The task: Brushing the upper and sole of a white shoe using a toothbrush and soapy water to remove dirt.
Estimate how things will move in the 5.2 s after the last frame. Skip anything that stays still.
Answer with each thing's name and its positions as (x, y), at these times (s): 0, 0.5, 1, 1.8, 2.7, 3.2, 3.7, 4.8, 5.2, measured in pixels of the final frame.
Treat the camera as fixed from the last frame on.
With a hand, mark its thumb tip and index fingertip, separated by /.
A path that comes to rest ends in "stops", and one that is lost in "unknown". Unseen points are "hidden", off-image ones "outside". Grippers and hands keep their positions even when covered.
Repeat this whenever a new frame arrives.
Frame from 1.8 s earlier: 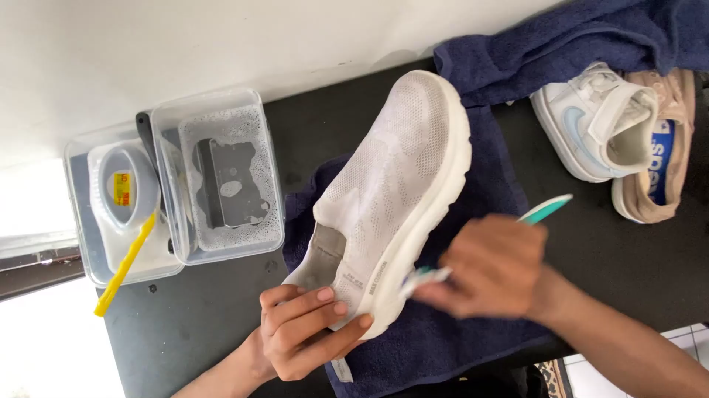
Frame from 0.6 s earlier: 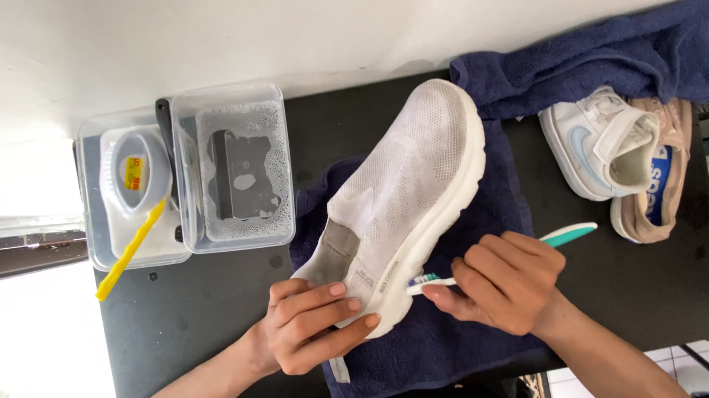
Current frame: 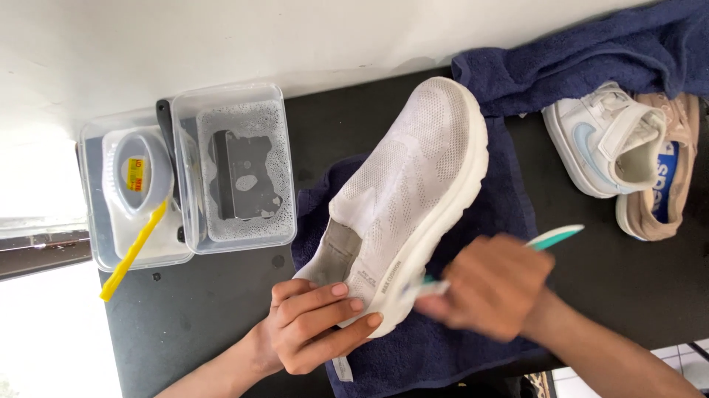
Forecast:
white mesh slip-on shoe: (404, 203) (405, 204) (405, 203) (401, 210) (400, 215) (390, 210) (373, 206) (388, 208) (392, 208)
teal and white toothbrush: (490, 263) (470, 274) (484, 275) (555, 218) (571, 216) (582, 213) (484, 282) (480, 284) (549, 226)
left hand: (375, 311)/(371, 320) (376, 312)/(371, 318) (377, 313)/(373, 319) (377, 333)/(378, 320) (379, 337)/(379, 322) (375, 332)/(369, 315) (365, 322)/(355, 310) (380, 326)/(365, 314) (380, 329)/(367, 318)
right hand: (418, 310)/(459, 291) (410, 329)/(458, 312) (415, 327)/(459, 308) (505, 210)/(522, 236) (512, 193)/(524, 222) (534, 190)/(531, 216) (425, 341)/(469, 317) (414, 339)/(451, 309) (477, 236)/(511, 237)

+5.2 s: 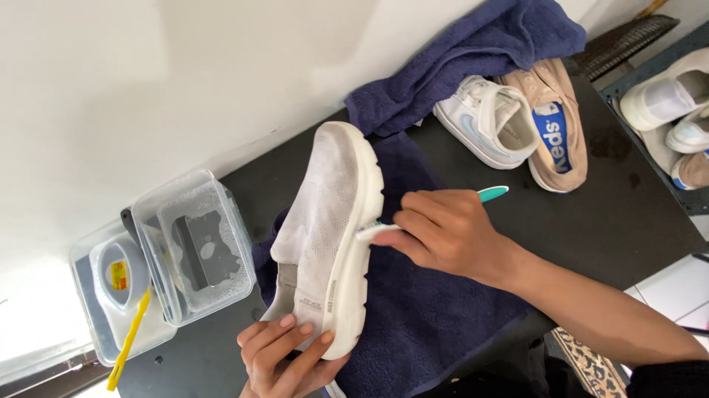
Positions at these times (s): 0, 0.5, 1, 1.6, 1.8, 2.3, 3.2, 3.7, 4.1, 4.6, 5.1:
teal and white toothbrush: (432, 212) (427, 215) (412, 236) (421, 222) (397, 275) (415, 239) (416, 234) (418, 231) (416, 232) (394, 271) (418, 222)
left hand: (347, 346)/(329, 339) (343, 342)/(329, 339) (343, 346)/(330, 338) (342, 345)/(330, 337) (341, 344)/(328, 336) (342, 345)/(329, 336) (341, 342)/(330, 336) (341, 344)/(328, 335) (342, 346)/(329, 334) (342, 344)/(330, 334) (327, 354)/(325, 335)
right hand: (374, 240)/(411, 230) (369, 249)/(405, 235) (362, 292)/(403, 272) (366, 264)/(406, 246) (351, 343)/(387, 304) (362, 288)/(399, 265) (364, 283)/(398, 260) (364, 276)/(400, 255) (364, 278)/(397, 257) (347, 333)/(380, 301) (377, 242)/(398, 229)

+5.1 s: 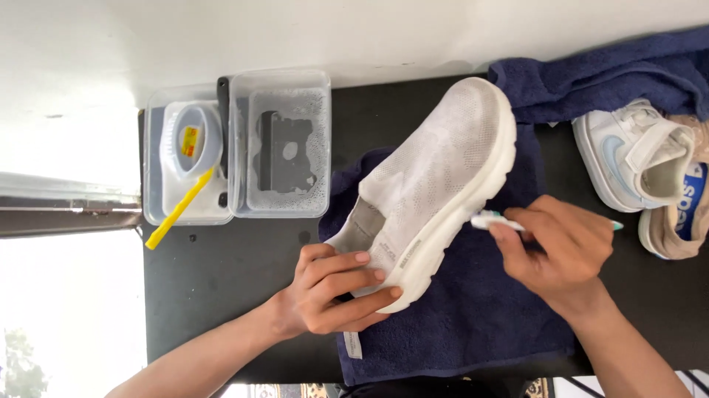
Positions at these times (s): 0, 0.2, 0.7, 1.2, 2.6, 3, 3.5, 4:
teal and white toothbrush: (545, 223) (486, 272) (488, 265) (479, 262) (526, 223) (503, 245) (505, 237) (549, 206)
right hand: (493, 224)/(508, 220) (419, 312)/(446, 281) (419, 303)/(451, 275) (419, 299)/(454, 280) (455, 250)/(494, 240) (433, 286)/(472, 264) (447, 266)/(470, 254) (507, 200)/(513, 199)

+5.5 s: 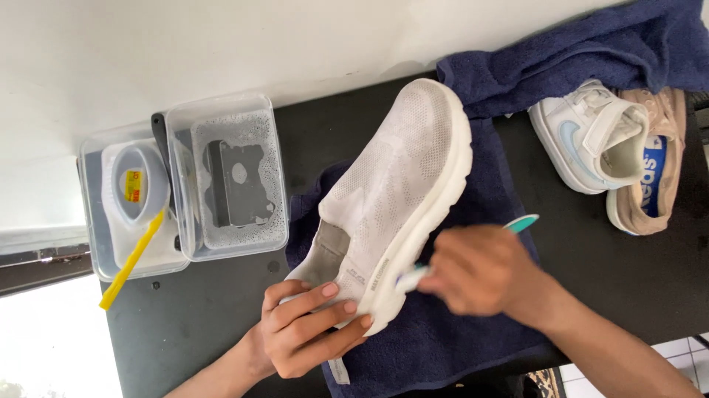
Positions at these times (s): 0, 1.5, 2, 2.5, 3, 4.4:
teal and white toothbrush: (466, 252) (458, 270) (500, 226) (537, 196) (484, 230) (499, 237)
left hand: (364, 323)/(365, 323) (363, 329)/(366, 320) (363, 330)/(366, 320) (362, 330)/(365, 322) (362, 330)/(365, 320) (383, 327)/(368, 317)
right hand: (425, 284)/(445, 273) (396, 322)/(442, 305) (447, 236)/(470, 246) (500, 173)/(524, 207) (439, 237)/(461, 244) (418, 258)/(459, 247)

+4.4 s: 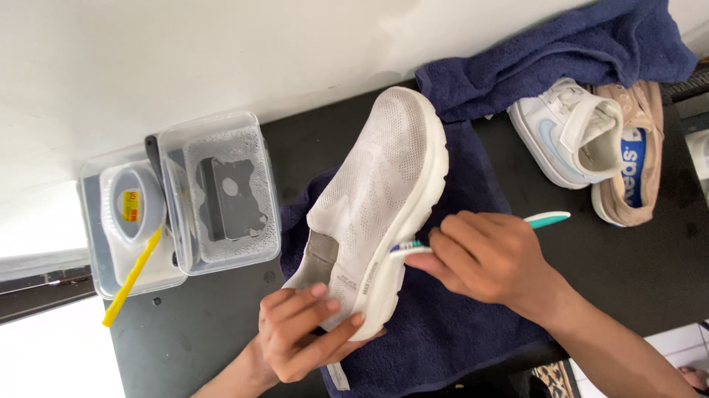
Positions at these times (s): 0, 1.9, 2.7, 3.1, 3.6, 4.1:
white mesh slip-on shoe: (373, 210) (386, 247) (395, 242) (399, 237) (389, 239) (393, 233)
teal and white toothbrush: (480, 234) (556, 235) (601, 381) (495, 291) (457, 384) (476, 313)
small navy towel with white tag: (423, 282) (423, 282) (458, 336) (437, 299) (399, 319) (413, 304)
left hand: (376, 330)/(360, 320) (343, 378)/(345, 382) (367, 334)/(372, 341) (359, 336)/(372, 348) (353, 350)/(322, 341) (353, 338)/(330, 338)
right hand: (403, 259)/(443, 247) (442, 259)/(492, 278) (503, 301)/(550, 263) (479, 241)/(474, 216) (434, 368)/(405, 337) (468, 272)/(446, 249)

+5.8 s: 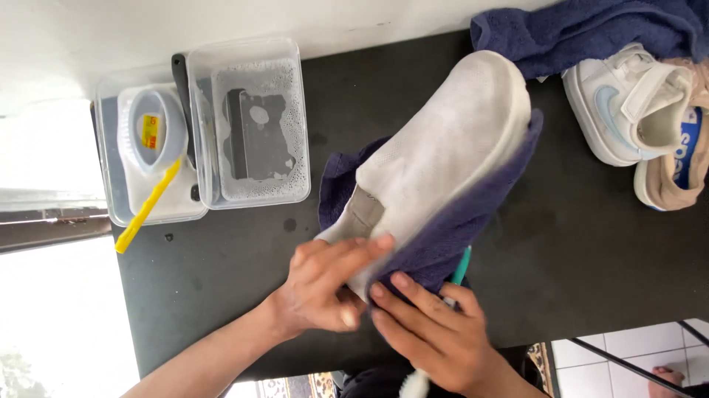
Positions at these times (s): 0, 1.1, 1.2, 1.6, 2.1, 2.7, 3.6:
white mesh slip-on shoe: (432, 166) (432, 166) (439, 171) (455, 169) (502, 186) (542, 196) (542, 196)
teal and white toothbrush: (443, 315) (449, 314) (453, 315) (570, 339) (642, 211) (652, 187) (612, 252)
small navy towel with white tag: (445, 238) (443, 251) (444, 256) (464, 245) (511, 260) stops
left hand: (355, 312)/(371, 278) (348, 297)/(349, 319) (354, 310)/(362, 317) (368, 304)/(378, 288) (366, 320)/(394, 349) (397, 299)/(367, 228) (349, 302)/(350, 257)
right hand: (404, 342)/(385, 324) (390, 333)/(379, 319) (395, 342)/(384, 323) (517, 305)/(539, 262) (531, 218)/(578, 135) (548, 170)/(575, 128) (533, 244)/(530, 226)

